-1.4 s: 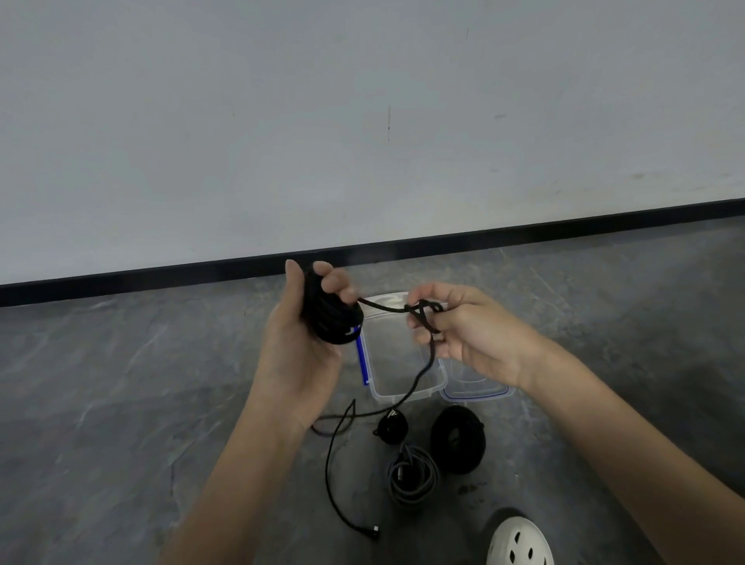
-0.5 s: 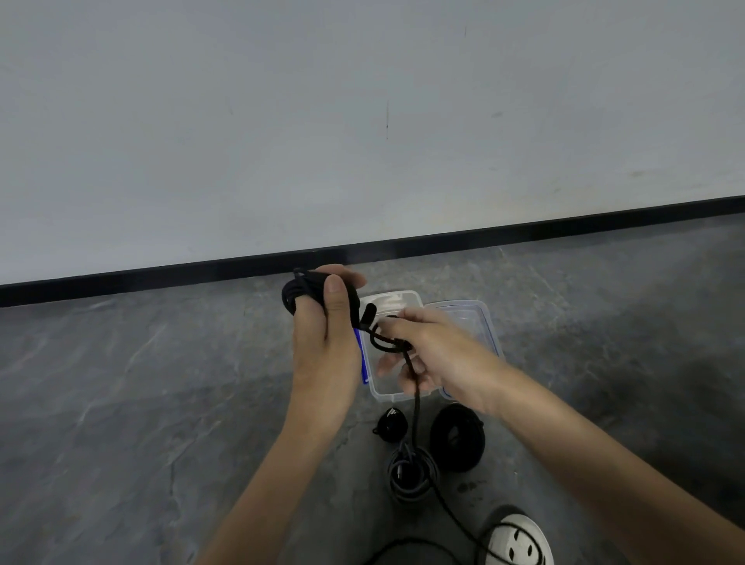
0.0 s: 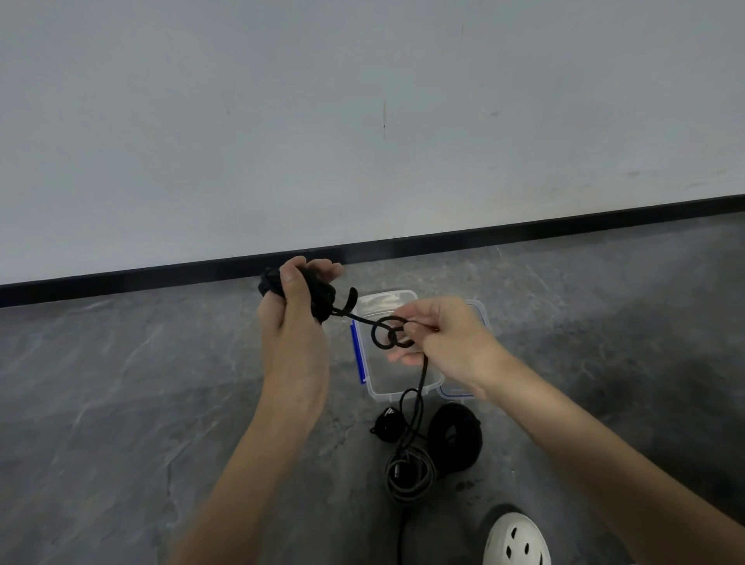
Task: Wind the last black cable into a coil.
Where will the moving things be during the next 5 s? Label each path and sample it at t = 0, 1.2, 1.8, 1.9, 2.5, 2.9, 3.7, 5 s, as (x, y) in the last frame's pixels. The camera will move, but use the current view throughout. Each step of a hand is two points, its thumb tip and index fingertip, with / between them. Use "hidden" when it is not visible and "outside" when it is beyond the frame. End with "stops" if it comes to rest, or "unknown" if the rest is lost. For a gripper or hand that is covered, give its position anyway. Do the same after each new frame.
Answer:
long black cable with strap: (305, 291) (322, 300) (337, 317) (337, 315) (304, 316) (323, 310) (299, 301) (412, 355)
left hand: (288, 264)/(316, 258) (351, 297)/(360, 315) (407, 335)/(363, 344) (399, 344)/(359, 333) (341, 340)/(329, 340) (360, 318)/(352, 327) (337, 299)/(329, 321) (430, 336)/(447, 361)
right hand: (408, 334)/(381, 323) (381, 346)/(423, 374) (388, 318)/(406, 352) (378, 339)/(405, 353) (410, 310)/(409, 315) (458, 328)/(408, 315) (382, 290)/(426, 345) (412, 280)/(415, 312)

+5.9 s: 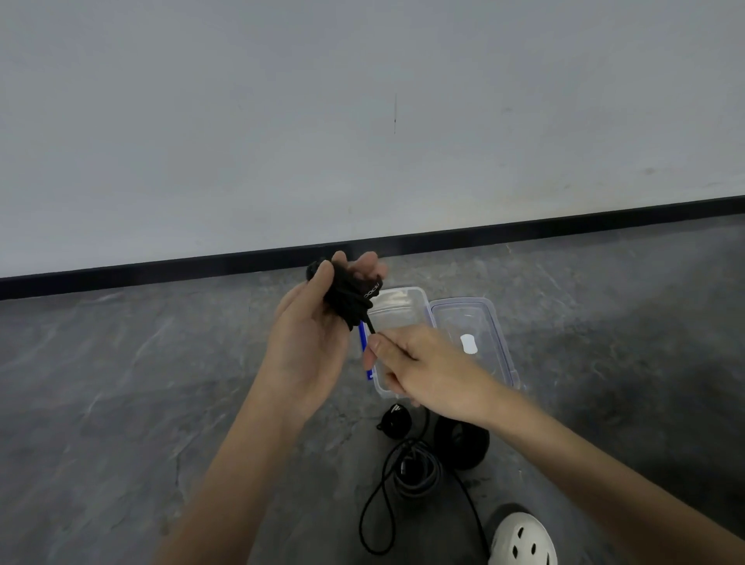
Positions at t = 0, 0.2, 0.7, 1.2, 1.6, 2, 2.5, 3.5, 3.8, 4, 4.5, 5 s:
long black cable with strap: (346, 295) (348, 300) (344, 303) (319, 289) (376, 338) (395, 360) (385, 343) (317, 284) (370, 322) (394, 342) (401, 359) (359, 301)
left hand: (331, 263)/(352, 260) (333, 260)/(361, 268) (329, 259)/(358, 275) (330, 263)/(365, 291) (391, 311)/(392, 356) (419, 310)/(428, 359) (390, 286)/(411, 345) (337, 272)/(359, 284) (381, 293)/(382, 348) (411, 310)/(422, 357) (419, 307)/(437, 358) (332, 254)/(379, 273)
right hand: (371, 333)/(364, 367) (372, 340)/(369, 376) (361, 350)/(358, 386) (390, 331)/(382, 350) (401, 306)/(392, 350) (409, 287)/(404, 316) (407, 290)/(397, 317) (368, 361)/(370, 399) (406, 312)/(400, 351) (417, 292)/(418, 331) (421, 292)/(413, 305) (386, 327)/(377, 355)

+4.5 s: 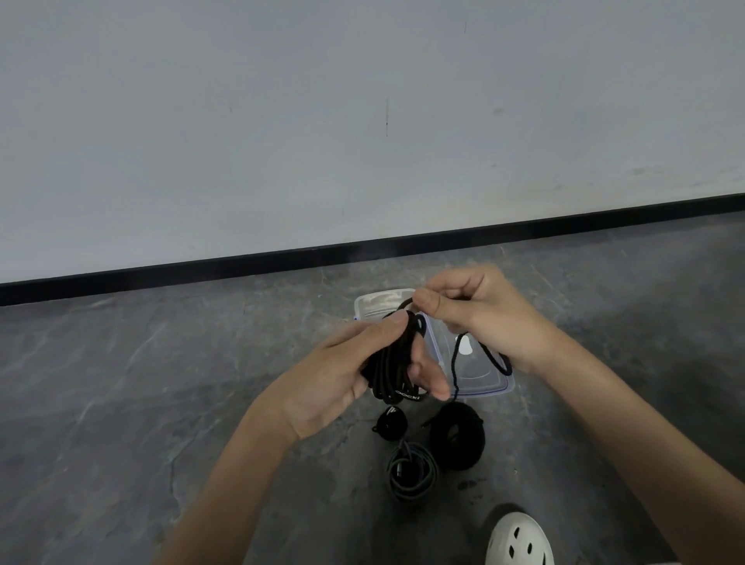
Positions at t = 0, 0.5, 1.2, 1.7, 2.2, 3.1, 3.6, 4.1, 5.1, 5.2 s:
long black cable with strap: (392, 361) (350, 304) (263, 280) (311, 296) (398, 363) (350, 311) (335, 299) (360, 318) (364, 320) (359, 313)
left hand: (408, 309)/(426, 360) (322, 257)/(368, 276) (220, 243)/(260, 243) (340, 287)/(350, 310) (409, 310)/(433, 364) (325, 262)/(370, 286) (323, 260)/(362, 277) (375, 303)/(373, 339) (343, 266)/(395, 307) (335, 264)/(389, 291)
right hand: (411, 295)/(404, 307) (378, 330)/(369, 357) (371, 363)/(365, 393) (364, 365)/(366, 407) (410, 293)/(409, 322) (376, 319)/(381, 354) (354, 358)/(348, 391) (393, 312)/(387, 352) (389, 318)/(397, 343) (388, 323)/(396, 350)

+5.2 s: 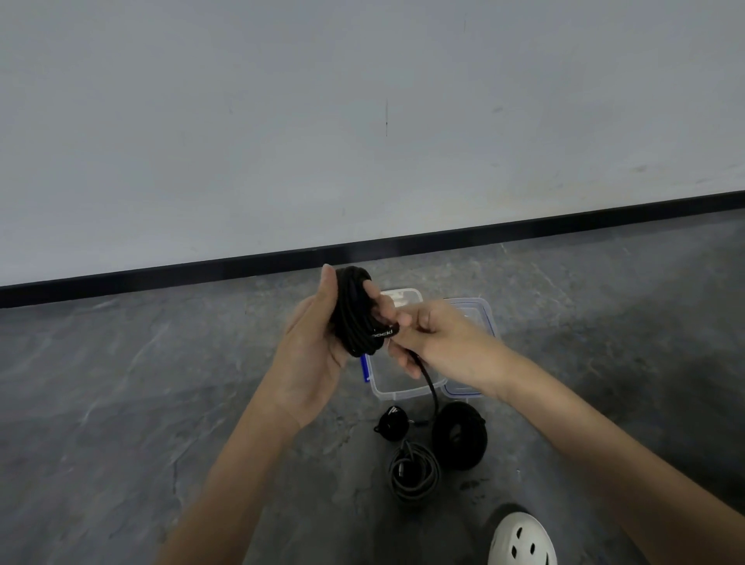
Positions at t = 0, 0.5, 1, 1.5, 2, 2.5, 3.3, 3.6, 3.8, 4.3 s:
long black cable with strap: (359, 313) (321, 290) (338, 304) (382, 349) (379, 352) (370, 328) (377, 334) (378, 330) (377, 328) (383, 336)
left hand: (333, 265)/(387, 292) (330, 265)/(353, 266) (369, 299)/(380, 316) (415, 351)/(416, 372) (402, 332)/(403, 365) (380, 291)/(403, 315) (390, 308)/(400, 326) (385, 303)/(402, 327) (383, 306)/(399, 324) (377, 300)/(379, 297)
right hand: (387, 324)/(395, 350) (367, 360)/(363, 388) (388, 339)/(376, 361) (425, 312)/(406, 304) (397, 311)/(380, 336) (385, 295)/(367, 316) (387, 303)/(378, 332) stops

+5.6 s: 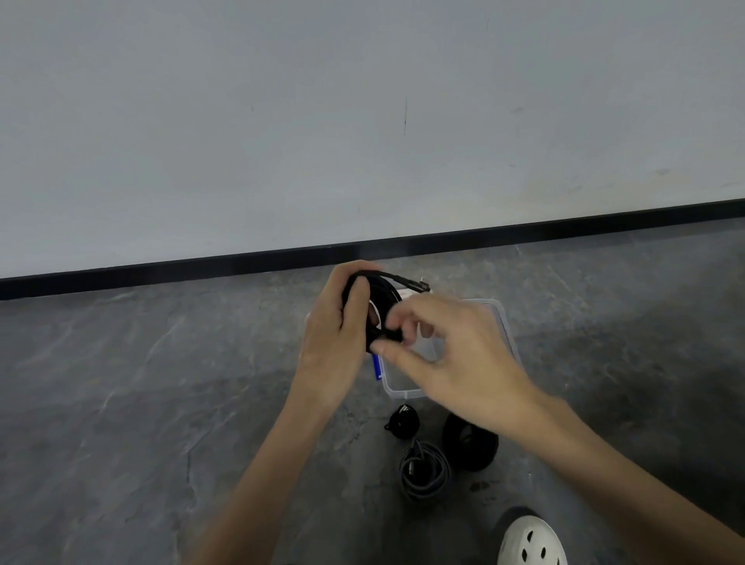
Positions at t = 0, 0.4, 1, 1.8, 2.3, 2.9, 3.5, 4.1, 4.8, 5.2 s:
long black cable with strap: (376, 311) (377, 310) (362, 307) (419, 342) (424, 341) (419, 332) (395, 317) (403, 332) stops
left hand: (359, 280)/(385, 272) (359, 279)/(384, 271) (340, 275)/(365, 268) (404, 293)/(434, 301) (410, 289)/(444, 285) (399, 282)/(433, 270) (359, 265)/(394, 288) (387, 288)/(393, 302) (375, 285)/(384, 299) (375, 284)/(385, 302)
right hand: (374, 339)/(387, 328) (385, 333)/(386, 336) (381, 346)/(392, 369) (457, 251)/(461, 257) (441, 278)/(447, 275) (424, 287)/(417, 282) (400, 346)/(378, 325) (390, 363)/(390, 349) (388, 350)/(386, 308) (393, 354)/(383, 302)

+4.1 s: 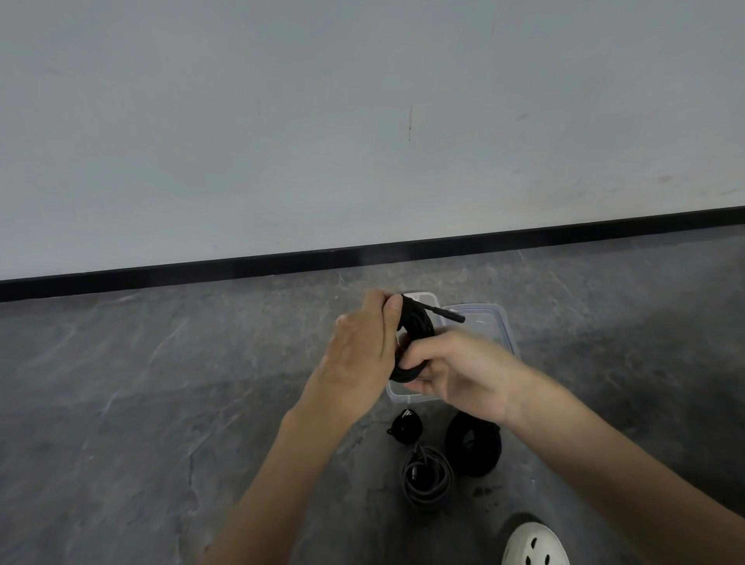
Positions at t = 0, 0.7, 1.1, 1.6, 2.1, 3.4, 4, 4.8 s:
long black cable with strap: (411, 335) (404, 335) (407, 334) (403, 332) (409, 337) (407, 341) (406, 346) (421, 371)
left hand: (395, 292)/(400, 306) (383, 289)/(392, 303) (383, 288)/(393, 306) (373, 285)/(387, 307) (385, 287)/(398, 326) (380, 286)/(401, 322) (390, 293)/(405, 328) (416, 313)/(422, 351)
right hand: (397, 366)/(398, 353) (395, 354)/(393, 312) (400, 358)/(390, 306) (396, 334)/(398, 299) (396, 313)/(439, 290) (402, 325)/(409, 314) (409, 331)/(407, 331) (422, 352)/(431, 337)

